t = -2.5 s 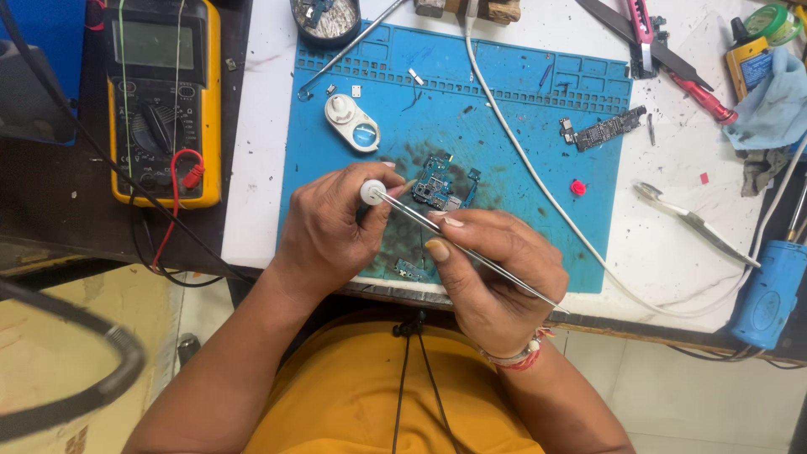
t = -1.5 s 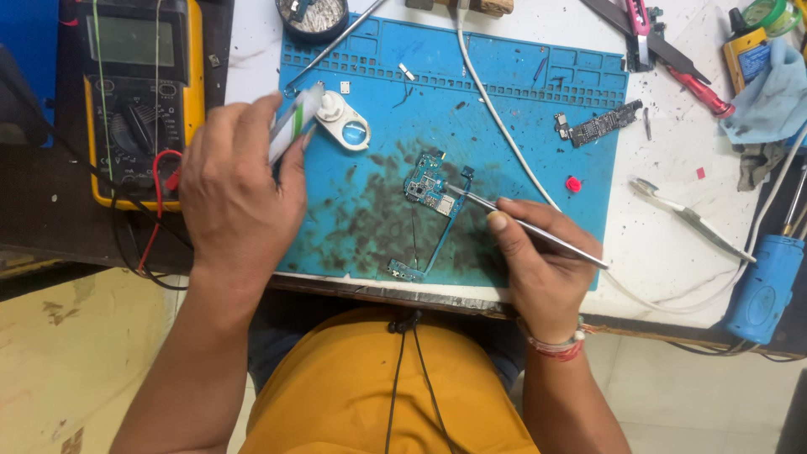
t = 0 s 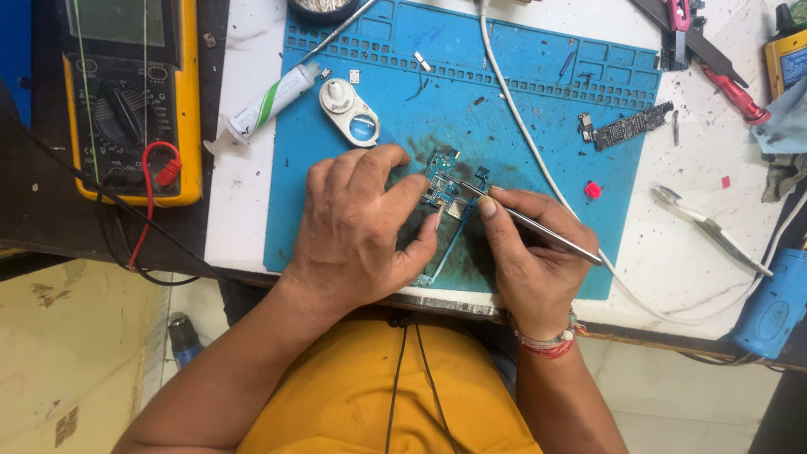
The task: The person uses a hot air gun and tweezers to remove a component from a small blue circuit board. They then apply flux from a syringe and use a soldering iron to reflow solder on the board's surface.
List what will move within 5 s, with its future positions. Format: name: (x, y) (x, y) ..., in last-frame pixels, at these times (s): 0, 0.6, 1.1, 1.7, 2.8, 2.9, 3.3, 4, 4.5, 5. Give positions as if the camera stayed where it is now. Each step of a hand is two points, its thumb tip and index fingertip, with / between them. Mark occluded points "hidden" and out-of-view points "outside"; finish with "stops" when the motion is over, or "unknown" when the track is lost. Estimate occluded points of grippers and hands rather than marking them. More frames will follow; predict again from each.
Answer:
metal tweezers: (525, 221) (521, 221) (524, 219) (520, 220) (545, 263) (542, 258) (541, 260) (528, 241) (521, 242) (520, 241)
small blue circuit board: (449, 187) (449, 187) (449, 187) (449, 187) (445, 194) stops
left hand: (432, 222)/(420, 183) (430, 222)/(418, 183) (430, 221)/(418, 182) (430, 222)/(418, 183) (448, 239)/(409, 170) (455, 246)/(407, 169) (447, 246)/(412, 165) (441, 252)/(425, 173) stops
right hand: (488, 202)/(497, 189) (485, 205)/(494, 190) (488, 203)/(497, 193) (485, 206)/(494, 191) (518, 245)/(532, 231) (513, 244)/(526, 231) (513, 243)/(524, 227) (493, 224)/(504, 209) (488, 223)/(499, 208) (485, 221)/(496, 207)

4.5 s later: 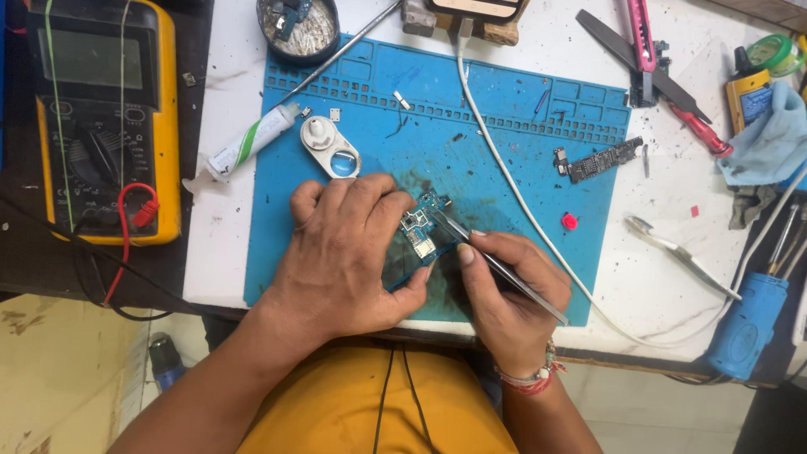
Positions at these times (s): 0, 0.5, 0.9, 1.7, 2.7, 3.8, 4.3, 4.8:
metal tweezers: (499, 267) (498, 267) (497, 266) (500, 269) (503, 269) (554, 227) stops
right hand: (467, 248)/(477, 234) (464, 247)/(475, 234) (465, 247)/(476, 231) (468, 250)/(478, 236) (471, 248)/(481, 236) (513, 209)/(526, 191) stops

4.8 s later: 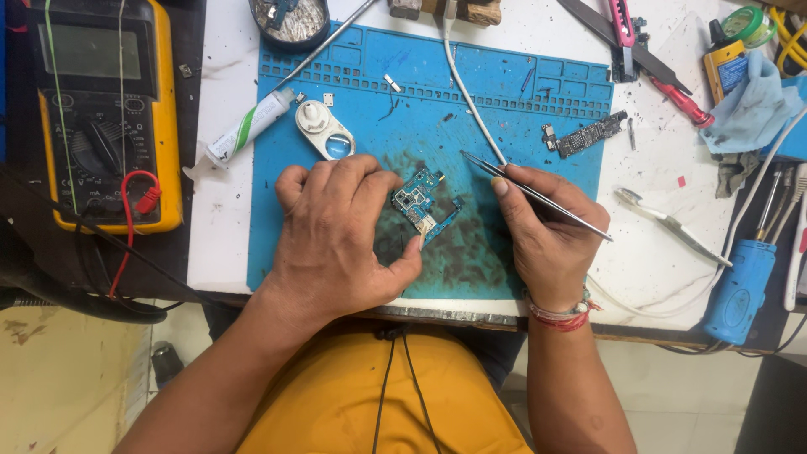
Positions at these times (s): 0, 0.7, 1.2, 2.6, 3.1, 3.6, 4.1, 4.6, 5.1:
metal tweezers: (537, 197) (510, 241) (496, 244) (495, 243) (495, 244) (496, 245) (502, 236) stops
right hand: (501, 184)/(512, 166) (473, 224)/(482, 210) (463, 228)/(472, 212) (461, 227)/(470, 211) (462, 228)/(471, 212) (461, 228)/(470, 212) (471, 226)/(480, 206) (466, 219)/(476, 204) (466, 218)/(476, 202)

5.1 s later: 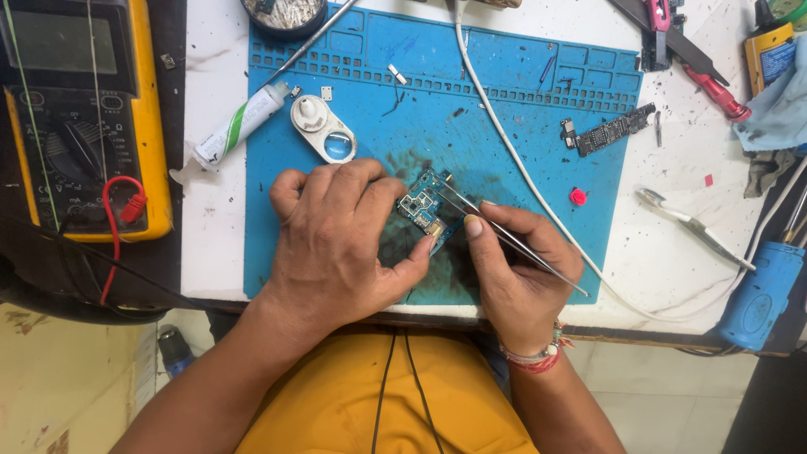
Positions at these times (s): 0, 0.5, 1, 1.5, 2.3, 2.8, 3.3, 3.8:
white magnifying loupe: (323, 129) (323, 129) (332, 149) (409, 207) (420, 217) stops
left hand: (426, 245)/(398, 190) (314, 178)/(331, 106) (346, 175)/(312, 131) (418, 230)/(395, 188) (427, 235)/(410, 199) stops

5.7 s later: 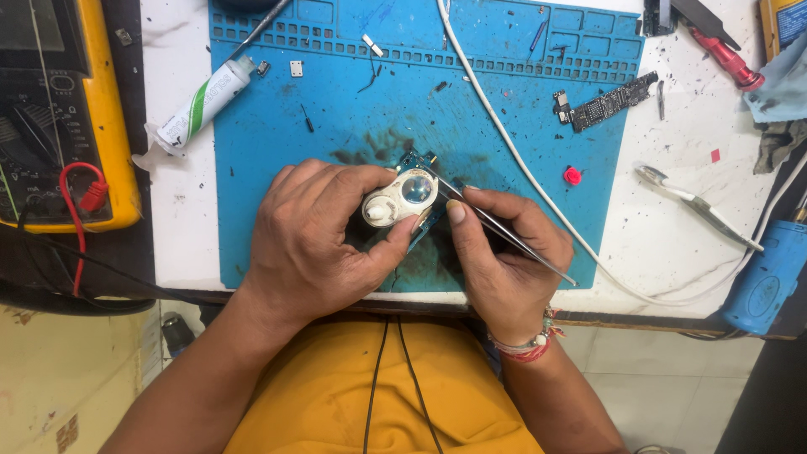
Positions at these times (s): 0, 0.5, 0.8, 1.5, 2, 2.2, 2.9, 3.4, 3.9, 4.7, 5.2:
metal tweezers: (498, 226) (499, 227) (497, 226) (495, 226) (494, 225) (494, 225) (495, 224) (495, 224) (496, 225) (510, 223) (486, 263)
white magnifying loupe: hidden (400, 198) (399, 198) (399, 197) (399, 197) (399, 197) (399, 197) (399, 197) (399, 196) (305, 138) (294, 126)
right hand: (459, 205)/(472, 192) (459, 206)/(472, 193) (458, 206)/(472, 193) (457, 205)/(470, 190) (457, 205)/(470, 190) (457, 204)/(470, 189) (456, 205)/(469, 190) (457, 205)/(470, 189) (456, 204)/(469, 188) (471, 201)/(485, 185) (436, 243)/(450, 228)

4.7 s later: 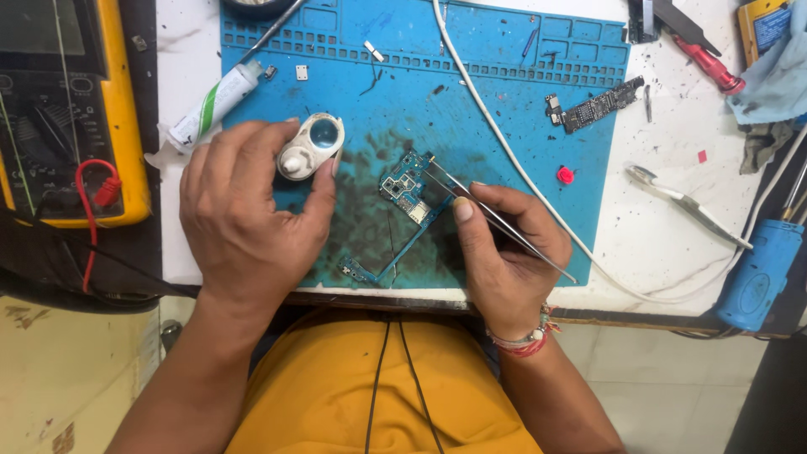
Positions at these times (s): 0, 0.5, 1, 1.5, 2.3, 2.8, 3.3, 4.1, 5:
metal tweezers: (502, 223) (481, 260) (496, 239) (498, 238) (495, 234) (499, 237) (493, 244) (381, 309) (571, 249)
black and yellow hot air gun: hidden hidden hidden hidden outside outside outside (381, 284) hidden
left hand: (327, 165)/(293, 132) (392, 236)/(383, 216) (368, 232)/(326, 228) outside outside outside outside (319, 413)/(303, 407) unknown
right hand: (465, 203)/(478, 189) (433, 242)/(445, 227) (457, 223)/(472, 210) (464, 222)/(479, 207) (459, 217)/(470, 203) (463, 218)/(475, 205) (461, 228)/(472, 213) (350, 307)/(341, 305) (549, 240)/(558, 200)

